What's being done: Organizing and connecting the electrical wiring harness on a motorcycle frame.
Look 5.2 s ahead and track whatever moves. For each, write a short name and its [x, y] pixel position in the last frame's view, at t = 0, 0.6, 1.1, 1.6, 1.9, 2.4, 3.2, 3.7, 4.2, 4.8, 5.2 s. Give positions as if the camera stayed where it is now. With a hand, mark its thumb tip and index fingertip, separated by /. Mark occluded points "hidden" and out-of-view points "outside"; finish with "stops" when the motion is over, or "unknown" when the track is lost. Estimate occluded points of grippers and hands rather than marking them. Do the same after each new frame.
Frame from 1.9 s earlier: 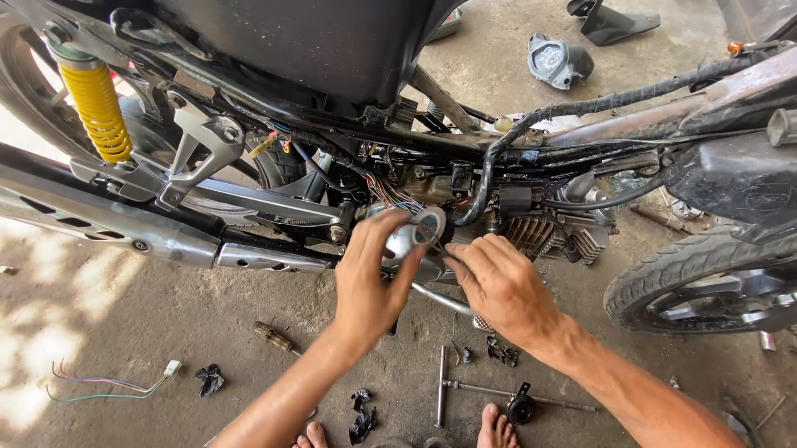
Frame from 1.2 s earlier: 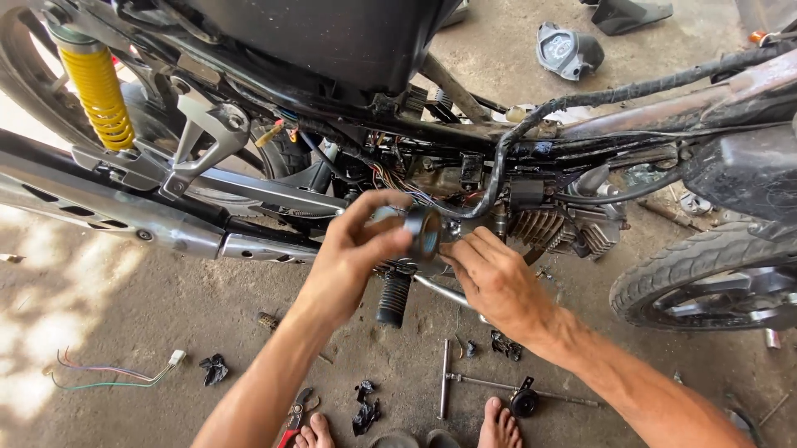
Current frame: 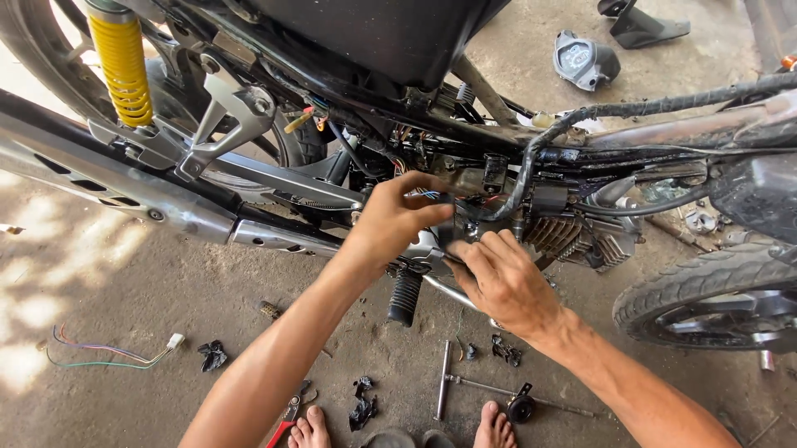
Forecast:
black electrical tape roll: [445, 221] [419, 263] [436, 177] [427, 259] [418, 206] [421, 257] [417, 169] [422, 239] [436, 192] [430, 219] [432, 225]
black relay with wire leads: hidden [481, 297] hidden hidden hidden [442, 284] [448, 284] [452, 284] [464, 279] [478, 273] [459, 278]
multicoloured wire bundle: [426, 194] [429, 194] [426, 194] [423, 194] [408, 176] [424, 193] [421, 190] [419, 189] [426, 192] stops
left hand: [454, 212]/[446, 187] [431, 275]/[411, 235] [472, 179]/[444, 181] [433, 275]/[415, 230] [419, 204]/[400, 172] [445, 265]/[418, 217] [450, 165]/[437, 160] [432, 255]/[409, 217] [461, 172]/[457, 159] [426, 206]/[434, 198] [427, 202]/[427, 199]
right hand: [451, 267]/[454, 255] [458, 258]/[451, 256] [453, 246]/[455, 235] [460, 249]/[455, 244] [452, 259]/[449, 255] [452, 235]/[446, 233] [458, 241]/[454, 235] [445, 227]/[445, 227] [455, 241]/[452, 236] [457, 207]/[455, 202] [460, 216]/[452, 180]

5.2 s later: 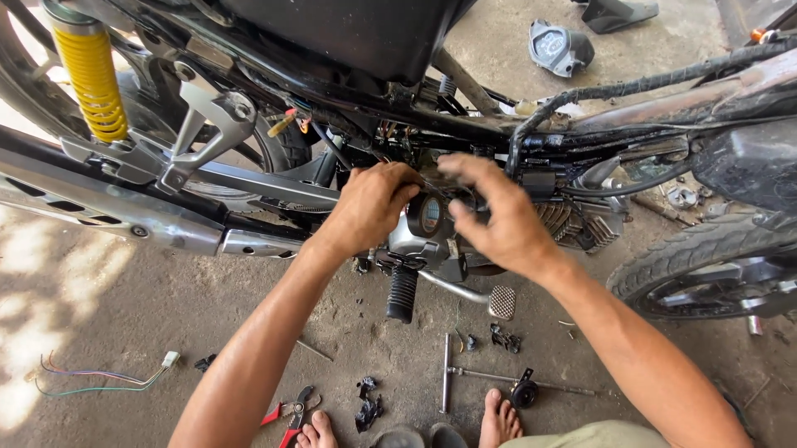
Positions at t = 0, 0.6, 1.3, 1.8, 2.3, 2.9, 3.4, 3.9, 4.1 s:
black electrical tape roll: [425, 215] [427, 225] [444, 179] [439, 212] [429, 222] [434, 186] [427, 205] [443, 213] [435, 213]
black relay with wire leads: [455, 266] [449, 269] [434, 291] hidden hidden [425, 275] [410, 260] [399, 272] [407, 267]
multicoloured wire bundle: [421, 182] [410, 190] [402, 173] [428, 182] [420, 182] [400, 182] [410, 178] [403, 177] [399, 177]
left hand: [417, 194]/[416, 191] [416, 198]/[420, 189] [410, 190]/[423, 180] [425, 188]/[424, 188] [421, 192]/[418, 193] [402, 200]/[414, 184] [415, 186]/[423, 179] [418, 201]/[418, 200] [418, 203]/[419, 200]
right hand: [452, 205]/[441, 169] [431, 203]/[419, 198] [465, 196]/[466, 158] [471, 207]/[469, 160] [464, 224]/[441, 201] [441, 188]/[432, 191] [430, 232]/[431, 161] [418, 248]/[430, 187] [416, 242]/[432, 195]

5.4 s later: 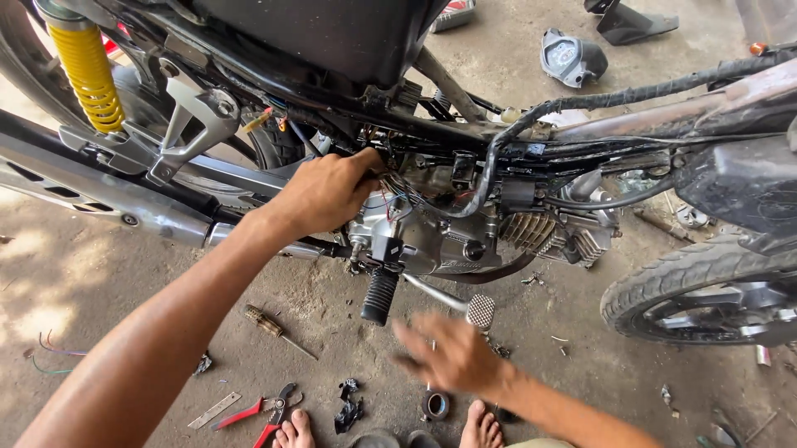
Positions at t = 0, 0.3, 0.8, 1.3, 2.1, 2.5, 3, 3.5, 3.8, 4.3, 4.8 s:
black relay with wire leads: [387, 246] [402, 239] [441, 179] [450, 97] [418, 93] [428, 87] [441, 90] [449, 89] [460, 74] [452, 74] [447, 75]
multicoloured wire bundle: [398, 187] [394, 186] [370, 164] [416, 192] [433, 177] [411, 195] [418, 191] hidden hidden hidden hidden
left hand: [377, 181]/[380, 169] [361, 181]/[361, 167] [419, 200]/[429, 191] [410, 175]/[410, 170] [425, 189]/[424, 178] [403, 191]/[403, 182] [412, 149]/[394, 146] [446, 131]/[434, 130] [437, 151]/[429, 156] [448, 165]/[434, 135] [442, 158]/[430, 163]
right hand: [396, 356]/[395, 329] [388, 261]/[382, 236] [459, 161]/[452, 136] [454, 106]/[440, 88] [433, 107]/[411, 79] [443, 108]/[421, 82] [437, 93]/[426, 83] [432, 103]/[435, 87] [438, 75]/[445, 63] [438, 82]/[440, 58] [437, 85]/[432, 64]

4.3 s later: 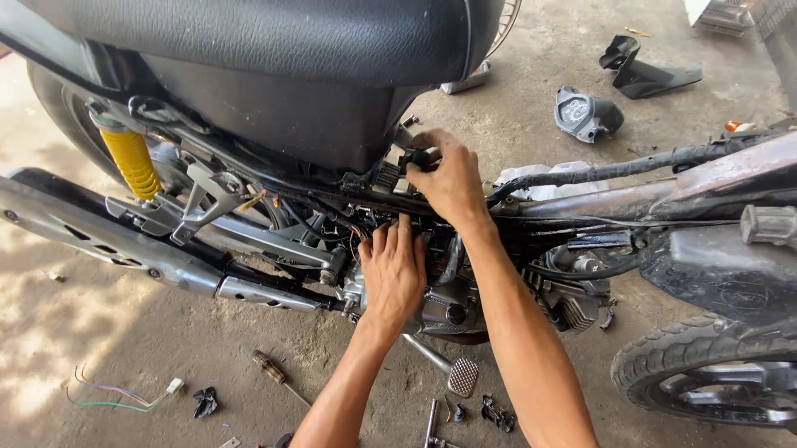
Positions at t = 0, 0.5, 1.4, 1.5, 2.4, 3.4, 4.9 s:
left hand: [417, 239]/[406, 212] [417, 231]/[408, 233] [388, 227]/[395, 216] [382, 227]/[390, 217] [377, 234]/[391, 220] [423, 228]/[421, 220] [384, 212]/[385, 201]
right hand: [407, 167]/[411, 145] [407, 169]/[402, 151] [412, 167]/[409, 123] [409, 168]/[402, 129] [405, 170]/[401, 148] [398, 158]/[393, 148] [406, 162]/[406, 163]

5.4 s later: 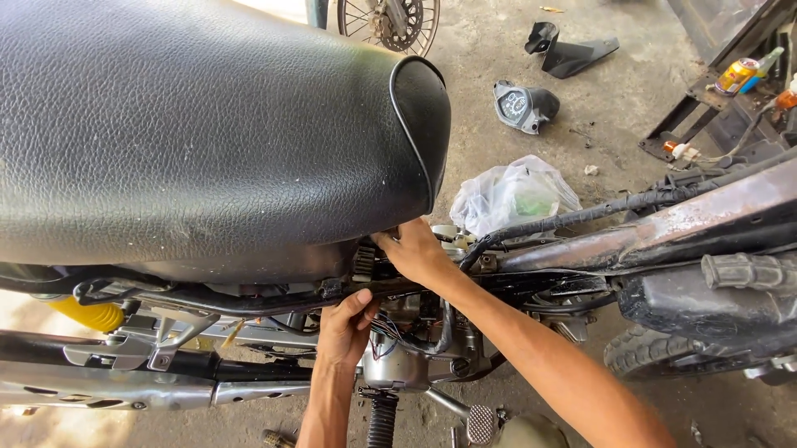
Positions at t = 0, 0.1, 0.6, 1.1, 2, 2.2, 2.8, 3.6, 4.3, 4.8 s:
left hand: [368, 296]/[363, 290] [366, 296]/[363, 284] [356, 308]/[348, 272] [355, 305]/[342, 271] [352, 302]/[340, 280] [349, 304]/[337, 275] [348, 301]/[335, 276] [358, 307]/[346, 277] [358, 305]/[344, 285] [355, 290]/[345, 268]
right hand: [377, 231]/[377, 207] [378, 232]/[377, 208] [376, 244]/[373, 218] [378, 245]/[377, 209] [382, 241]/[379, 213] [381, 237]/[379, 207] [377, 220]/[388, 203] [392, 217]/[370, 202] [428, 215]/[394, 209] [391, 222]/[383, 201]

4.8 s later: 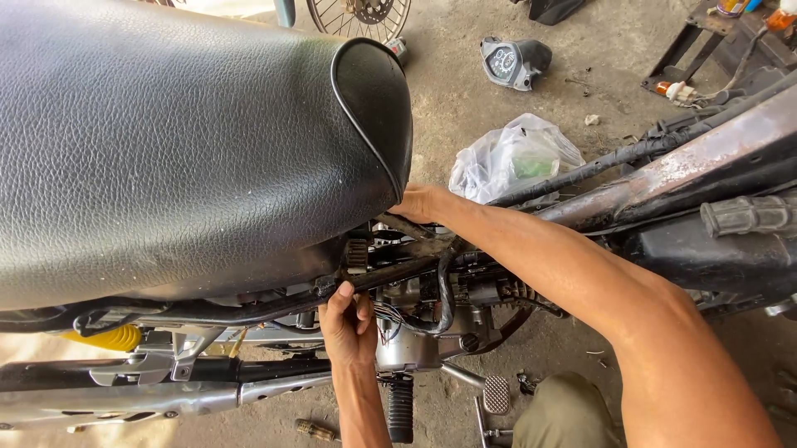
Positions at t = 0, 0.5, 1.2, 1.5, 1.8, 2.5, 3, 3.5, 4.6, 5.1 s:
black relay with wire leads: hidden hidden hidden hidden hidden [384, 230] [360, 228] [364, 235] [354, 246] [358, 247]
left hand: [348, 286]/[336, 265] [356, 296]/[336, 274] [344, 292]/[343, 277] [369, 277]/[362, 276] [366, 279]/[360, 276] [368, 276]/[357, 266] [374, 274]/[366, 272] [375, 274]/[367, 279] [347, 322]/[332, 299] [330, 388]/[328, 376]
right hand: [379, 210]/[370, 190] [378, 208]/[366, 196] [390, 244]/[381, 235] [388, 236]/[377, 233] [377, 252]/[374, 231] [372, 235]/[368, 225] [367, 226]/[358, 211] [350, 242]/[350, 216] [395, 221]/[399, 185] [362, 253]/[358, 237]

